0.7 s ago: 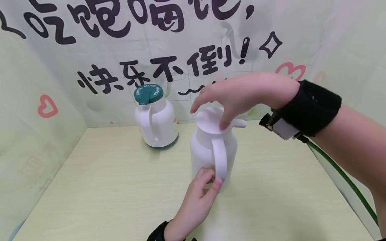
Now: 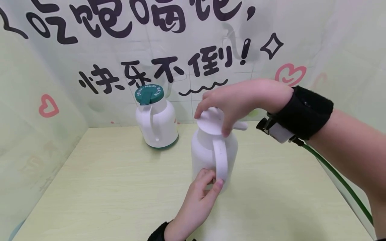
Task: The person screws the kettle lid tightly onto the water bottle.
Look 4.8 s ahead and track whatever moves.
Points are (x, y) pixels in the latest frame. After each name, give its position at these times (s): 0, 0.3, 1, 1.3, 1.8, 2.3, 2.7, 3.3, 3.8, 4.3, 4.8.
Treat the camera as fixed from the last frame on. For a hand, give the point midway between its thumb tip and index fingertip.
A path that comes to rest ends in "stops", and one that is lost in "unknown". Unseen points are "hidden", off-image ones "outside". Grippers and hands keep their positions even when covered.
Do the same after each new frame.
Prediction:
right hand: (206, 127) (205, 126) (202, 124) (203, 124) (202, 123) (202, 123) (201, 122) (201, 121) (207, 111) (230, 107) (232, 140)

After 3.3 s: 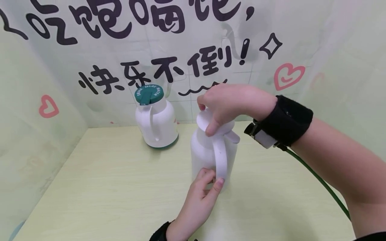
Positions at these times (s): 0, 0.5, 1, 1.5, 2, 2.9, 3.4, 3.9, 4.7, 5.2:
white thermos kettle: (214, 156) (214, 157) (214, 156) (215, 156) (215, 157) (214, 157) (214, 157) (212, 154) (167, 151) (141, 158)
white kettle lid: (215, 120) (216, 121) (216, 121) (216, 121) (216, 121) (215, 121) (215, 121) (212, 116) (156, 107) (122, 115)
left hand: (219, 181) (218, 182) (218, 181) (219, 181) (219, 180) (220, 179) (219, 178) (214, 177) (160, 171) (127, 179)
right hand: (201, 121) (207, 111) (230, 107) (231, 140) (226, 157) (222, 161) (222, 161) (220, 157) (179, 152) (155, 158)

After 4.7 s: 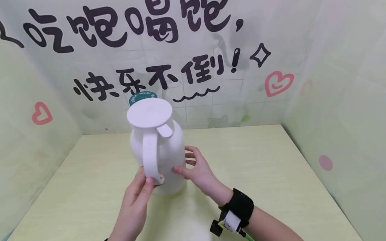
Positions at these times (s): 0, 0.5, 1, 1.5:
white thermos kettle: (160, 155) (134, 162) (125, 166) (127, 166)
white kettle lid: (150, 112) (116, 120) (106, 125) (109, 127)
left hand: (153, 174) (120, 183) (105, 184) (106, 184)
right hand: (173, 157) (149, 162) (138, 167) (138, 168)

